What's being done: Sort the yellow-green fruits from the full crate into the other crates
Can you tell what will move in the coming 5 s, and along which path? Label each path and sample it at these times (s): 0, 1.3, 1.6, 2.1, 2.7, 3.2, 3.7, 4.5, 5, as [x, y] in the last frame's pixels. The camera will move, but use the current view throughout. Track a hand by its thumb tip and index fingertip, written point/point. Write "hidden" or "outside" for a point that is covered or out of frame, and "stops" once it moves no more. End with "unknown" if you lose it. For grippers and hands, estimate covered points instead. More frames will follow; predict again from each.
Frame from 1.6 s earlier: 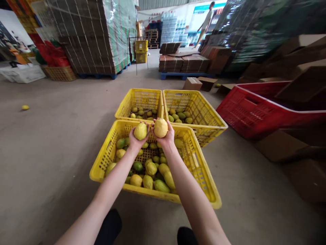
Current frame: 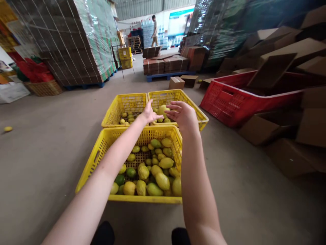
large pale green lemon: [156, 144] [143, 139] [127, 138] [113, 136] [107, 136] [112, 138] [113, 138] [125, 136] [123, 135]
small yellow lemon: [151, 146] [151, 146] [151, 146] [151, 146] [151, 146] [150, 147] [148, 147] [143, 133] [137, 134]
left hand: [155, 101]/[159, 105] [136, 140]/[139, 149] [124, 134]/[132, 133] [108, 130]/[117, 125] [102, 128]/[110, 129] [108, 131]/[116, 130] [111, 132]/[117, 131] [130, 137]/[128, 131] [128, 136]/[127, 129]
right hand: [174, 102]/[171, 103] [143, 141]/[147, 137] [130, 140]/[132, 134] [140, 151]/[142, 146] [150, 147]/[153, 144] [149, 149]/[152, 145] [145, 147]/[149, 144] [141, 138]/[144, 131] [136, 139]/[138, 131]

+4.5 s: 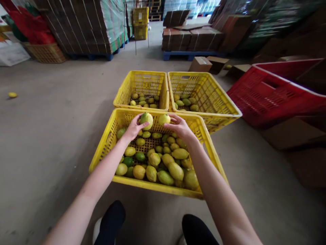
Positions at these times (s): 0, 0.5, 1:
left hand: [150, 122]/[146, 114] [148, 121]/[146, 113] [143, 116]/[153, 124]
right hand: [163, 125]/[165, 117] [158, 126]/[159, 117] [158, 116]/[157, 125]

